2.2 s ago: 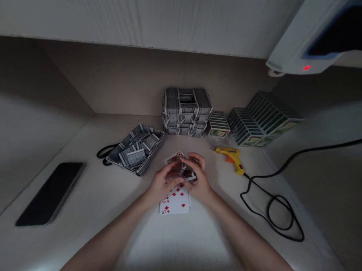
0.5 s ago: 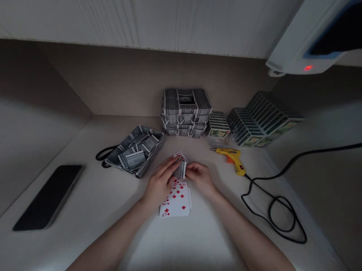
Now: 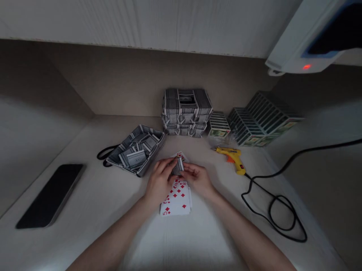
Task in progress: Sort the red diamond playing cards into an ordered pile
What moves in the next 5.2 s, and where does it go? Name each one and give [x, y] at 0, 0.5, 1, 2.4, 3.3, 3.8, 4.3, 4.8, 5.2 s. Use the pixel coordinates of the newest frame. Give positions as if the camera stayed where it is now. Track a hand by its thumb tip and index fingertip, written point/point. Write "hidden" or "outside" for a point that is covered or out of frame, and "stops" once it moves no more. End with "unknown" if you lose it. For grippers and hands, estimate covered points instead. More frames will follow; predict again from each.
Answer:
jack of diamonds card: hidden hidden hidden [178, 159] [201, 155] [186, 162] [186, 163] [189, 162] [190, 161]
ten of diamonds card: hidden hidden hidden [178, 172] [176, 162] [176, 157] [176, 159] [179, 163] [180, 165]
left hand: [174, 175]/[179, 160] [174, 169]/[173, 163] [167, 165]/[166, 173] [174, 171]/[170, 156] [173, 172]/[168, 155] [174, 170]/[167, 156] [176, 172]/[172, 158] [168, 164]/[169, 160] [176, 167]/[174, 171]
right hand: [181, 173]/[179, 164] [185, 168]/[183, 165] [191, 162]/[185, 165] [194, 162]/[193, 157] [210, 156]/[212, 156] [190, 162]/[188, 160] [183, 166]/[182, 169] [188, 166]/[186, 167] [189, 164]/[187, 167]

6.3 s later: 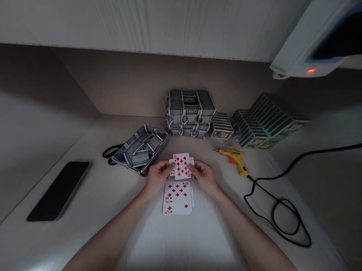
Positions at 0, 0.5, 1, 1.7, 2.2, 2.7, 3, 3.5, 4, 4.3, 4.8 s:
jack of diamonds card: [191, 162] [191, 162] [191, 161] [193, 162] [194, 162] [192, 163] [192, 164] [192, 167] [190, 170] [191, 168] [194, 165]
left hand: [176, 165]/[175, 168] [176, 165]/[175, 169] [176, 165]/[175, 169] [173, 164]/[176, 170] [175, 167]/[177, 172] [180, 169]/[181, 170] [180, 169]/[179, 172] [178, 166]/[176, 172] [176, 165]/[171, 176] [176, 163]/[173, 175] [178, 167]/[179, 170]
right hand: [188, 165]/[189, 170] [188, 165]/[189, 170] [189, 165]/[190, 170] [191, 165]/[193, 174] [190, 165]/[193, 174] [189, 166]/[192, 176] [188, 167]/[190, 176] [185, 170]/[189, 180] [183, 173]/[190, 182] [185, 170]/[190, 180] [187, 168]/[189, 177]

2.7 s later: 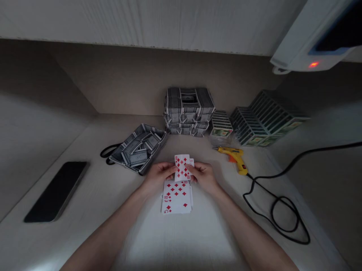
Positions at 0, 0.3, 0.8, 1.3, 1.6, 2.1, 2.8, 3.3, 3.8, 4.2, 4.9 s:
left hand: [179, 168]/[180, 169] [179, 168]/[178, 171] [177, 165]/[175, 171] [174, 164]/[169, 176] [175, 163]/[172, 175] [177, 166]/[177, 169] [177, 169]/[172, 181] [174, 166]/[173, 170] [172, 162]/[174, 172] [177, 166]/[175, 169] [176, 167]/[176, 169]
right hand: [187, 165]/[190, 175] [187, 166]/[189, 175] [184, 169]/[188, 179] [182, 173]/[189, 182] [183, 170]/[189, 179] [186, 167]/[188, 176] [185, 168]/[188, 177] [183, 170]/[186, 179] [185, 168]/[186, 176] [185, 167]/[186, 175] [189, 165]/[187, 164]

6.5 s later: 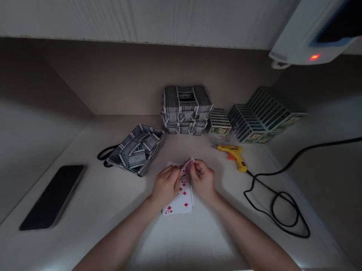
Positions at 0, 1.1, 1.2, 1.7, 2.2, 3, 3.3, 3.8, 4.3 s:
jack of diamonds card: [191, 161] [189, 165] [190, 165] [186, 171] [188, 168] [188, 168] [188, 169] [185, 163] [187, 163]
ten of diamonds card: [185, 166] [180, 167] [181, 167] [179, 170] [187, 169] [187, 169] [187, 170] [178, 167] [182, 166]
left hand: [180, 174]/[181, 179] [175, 169]/[176, 173] [175, 168]/[175, 173] [173, 167]/[173, 175] [185, 179]/[187, 177] [185, 179]/[187, 176] [187, 180]/[187, 179] [173, 169]/[174, 171] [179, 175]/[178, 181]
right hand: [191, 165]/[189, 164] [191, 165]/[186, 162] [190, 166]/[186, 163] [187, 166]/[183, 167] [188, 168]/[185, 167] [188, 168]/[185, 168] [190, 168]/[186, 168] [185, 169]/[181, 170] [188, 170]/[184, 168]

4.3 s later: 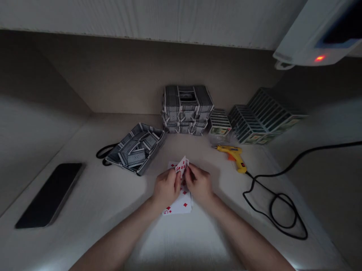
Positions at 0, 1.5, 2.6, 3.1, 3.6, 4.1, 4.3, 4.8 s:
jack of diamonds card: [186, 163] hidden [178, 165] [177, 169] [175, 171] [175, 171] [173, 172] [186, 173]
left hand: [179, 175]/[178, 180] [180, 172]/[177, 177] [182, 170]/[183, 171] [181, 166]/[182, 167] [177, 164]/[178, 164] [177, 163]/[179, 161] [175, 164]/[178, 163] [174, 164]/[176, 164]
right hand: [187, 170]/[183, 168] [189, 168]/[187, 169] [189, 165]/[190, 177] [189, 165]/[187, 172] [189, 165]/[183, 161] [189, 164]/[185, 159] [187, 165]/[185, 161] [186, 165]/[184, 164]

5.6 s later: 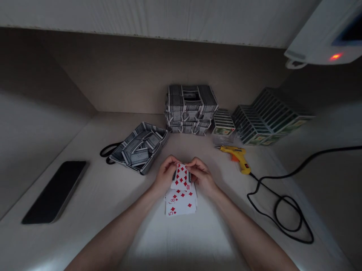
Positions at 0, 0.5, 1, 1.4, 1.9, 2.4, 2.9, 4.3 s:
jack of diamonds card: [188, 176] [186, 176] [188, 184] [189, 179] [187, 178] [183, 177] hidden hidden
ten of diamonds card: [181, 176] [178, 177] [180, 185] [181, 178] [182, 175] [181, 173] [182, 174] [179, 171]
left hand: [177, 166]/[179, 167] [175, 167]/[177, 167] [177, 171]/[180, 174] [178, 166]/[182, 166] [184, 165]/[184, 166] [182, 163]/[182, 168] [182, 162]/[181, 169] [183, 166]/[184, 167]
right hand: [188, 168]/[191, 169] [190, 168]/[186, 167] [185, 170]/[180, 181] [188, 166]/[183, 175] [187, 166]/[185, 174] [185, 169]/[180, 169] [187, 169]/[181, 169] [185, 170]/[181, 172]

